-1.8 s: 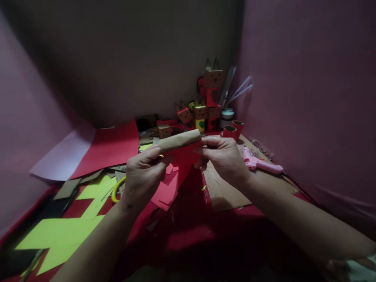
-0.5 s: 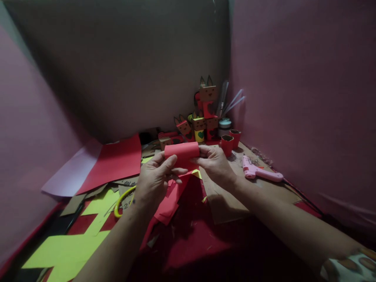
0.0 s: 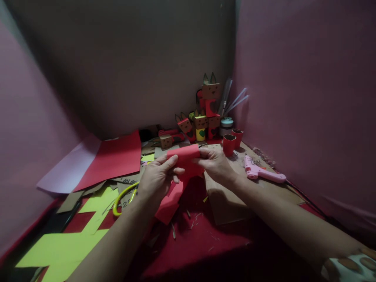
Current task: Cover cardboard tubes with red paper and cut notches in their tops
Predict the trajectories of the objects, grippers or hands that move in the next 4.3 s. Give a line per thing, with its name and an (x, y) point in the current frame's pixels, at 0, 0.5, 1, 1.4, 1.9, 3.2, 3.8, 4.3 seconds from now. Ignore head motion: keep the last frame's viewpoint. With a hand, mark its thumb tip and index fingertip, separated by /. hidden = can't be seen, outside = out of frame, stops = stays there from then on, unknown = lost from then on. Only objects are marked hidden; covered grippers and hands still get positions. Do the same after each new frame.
cardboard tube with red paper wrap: (184, 155) (180, 158) (184, 161) (183, 163) (182, 165) (186, 168) (187, 170) (189, 170)
left hand: (181, 157)/(179, 156) (179, 161)/(178, 161) (186, 166)/(185, 158) (184, 167)/(183, 159) (186, 169)/(183, 162) (187, 169)/(187, 162) (190, 170)/(189, 164) (191, 173)/(190, 165)
right hand: (191, 160)/(186, 157) (188, 164)/(183, 157) (190, 162)/(187, 156) (190, 164)/(187, 160) (190, 168)/(186, 164) (193, 165)/(194, 170) (193, 165)/(190, 165) (192, 171)/(189, 165)

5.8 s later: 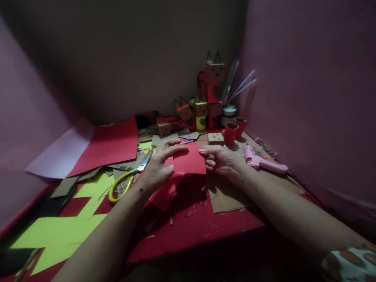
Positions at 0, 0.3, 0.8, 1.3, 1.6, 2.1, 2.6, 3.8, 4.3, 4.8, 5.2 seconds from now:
cardboard tube with red paper wrap: (189, 159) (183, 153) (183, 156) (182, 153) (183, 154) (186, 153) (184, 154) (183, 152) (182, 151) (185, 151) (186, 151)
left hand: (176, 163)/(188, 151) (180, 157)/(180, 145) (182, 153)/(182, 149) (181, 148)/(183, 148) (179, 150)/(181, 146) (180, 149)/(176, 150) (179, 151)/(175, 150) (178, 152)/(173, 155) (178, 153)/(175, 154) stops
right hand: (198, 152)/(208, 153) (200, 143)/(202, 146) (193, 158)/(186, 150) (190, 161)/(185, 149) (190, 159)/(185, 150) (191, 153)/(189, 150) (191, 151)/(192, 152) (192, 150)/(196, 151) (192, 151)/(195, 152) (189, 151)/(197, 140) (191, 154)/(198, 141)

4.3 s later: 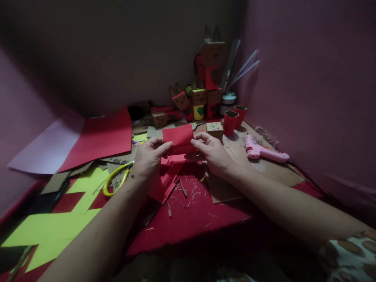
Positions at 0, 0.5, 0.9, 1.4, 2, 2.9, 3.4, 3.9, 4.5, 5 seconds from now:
cardboard tube with red paper wrap: (179, 141) (182, 141) (183, 141) (181, 141) (183, 142) (183, 141) (182, 141) (179, 136) (184, 147) (188, 184)
left hand: (175, 143)/(171, 144) (177, 143)/(172, 144) (178, 144)/(172, 145) (175, 144)/(162, 135) (176, 142)/(165, 135) (178, 147)/(171, 131) (178, 148)/(169, 132) (174, 146)/(174, 134) (164, 155)/(172, 149) (173, 174)/(176, 183)
right hand: (190, 141)/(193, 142) (186, 141)/(195, 129) (189, 144)/(196, 130) (191, 146)/(194, 128) (188, 149)/(187, 135) (197, 146)/(192, 128) (196, 144)/(190, 129) (191, 145)/(184, 132) (206, 141)/(196, 127) (188, 173)/(172, 157)

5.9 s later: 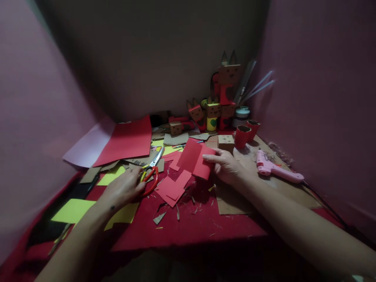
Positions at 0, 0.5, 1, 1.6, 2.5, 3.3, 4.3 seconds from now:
cardboard tube with red paper wrap: (198, 160) (206, 146) (208, 143) (203, 150) (201, 152) (200, 158) (200, 160)
scissors with yellow and red handles: (149, 172) (160, 176) (174, 183) (180, 184) (180, 186) (184, 185) (185, 184)
right hand: (202, 157)/(202, 152) (212, 144)/(214, 141) (214, 142)/(214, 139) (209, 147)/(209, 146) (207, 149)/(210, 148) (204, 154)/(209, 150) (203, 156)/(209, 151)

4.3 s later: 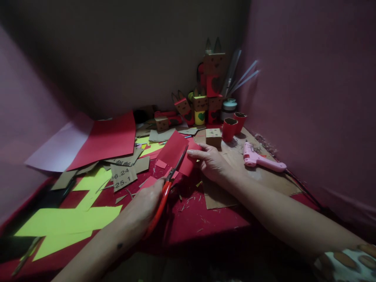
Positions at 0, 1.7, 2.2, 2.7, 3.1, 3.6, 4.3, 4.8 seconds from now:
cardboard tube with red paper wrap: (185, 157) (186, 160) (181, 161) (195, 162) (197, 166) (190, 153) (190, 160) (191, 162)
scissors with yellow and red handles: (168, 183) (169, 180) (156, 177) (142, 173) (130, 170) stops
left hand: (173, 188)/(175, 189) (168, 196)/(171, 188) unknown
right hand: (188, 152)/(194, 147) (187, 155)/(191, 146) (179, 155)/(182, 145) (192, 150)/(181, 148) (190, 150)/(181, 155) (190, 154)/(188, 147) (188, 158)/(187, 154) (191, 155)/(189, 157)

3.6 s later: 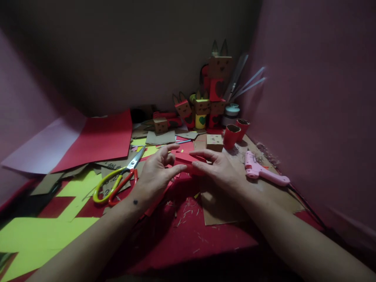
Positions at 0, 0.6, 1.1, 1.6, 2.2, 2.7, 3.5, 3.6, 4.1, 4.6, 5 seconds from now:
cardboard tube with red paper wrap: (190, 162) (190, 170) (191, 173) (191, 174) (188, 172) (185, 169) (183, 172) (183, 173) (183, 173) (184, 174) (186, 175)
pink hot glue gun: (263, 171) (263, 171) (263, 171) (263, 171) (254, 166) (236, 192) (210, 183) (209, 183) (207, 184) (209, 184) (211, 185)
left hand: (190, 164)/(183, 148) (191, 172)/(186, 156) (192, 175)/(189, 163) (191, 175)/(186, 162) (187, 171)/(181, 157) (187, 169)/(180, 156) (189, 175)/(183, 162) stops
right hand: (190, 164)/(189, 155) (188, 167)/(187, 162) (192, 164)/(188, 166) (195, 167)/(191, 165) (265, 176)/(254, 153) (238, 202)/(220, 183) (210, 198)/(201, 183) unknown

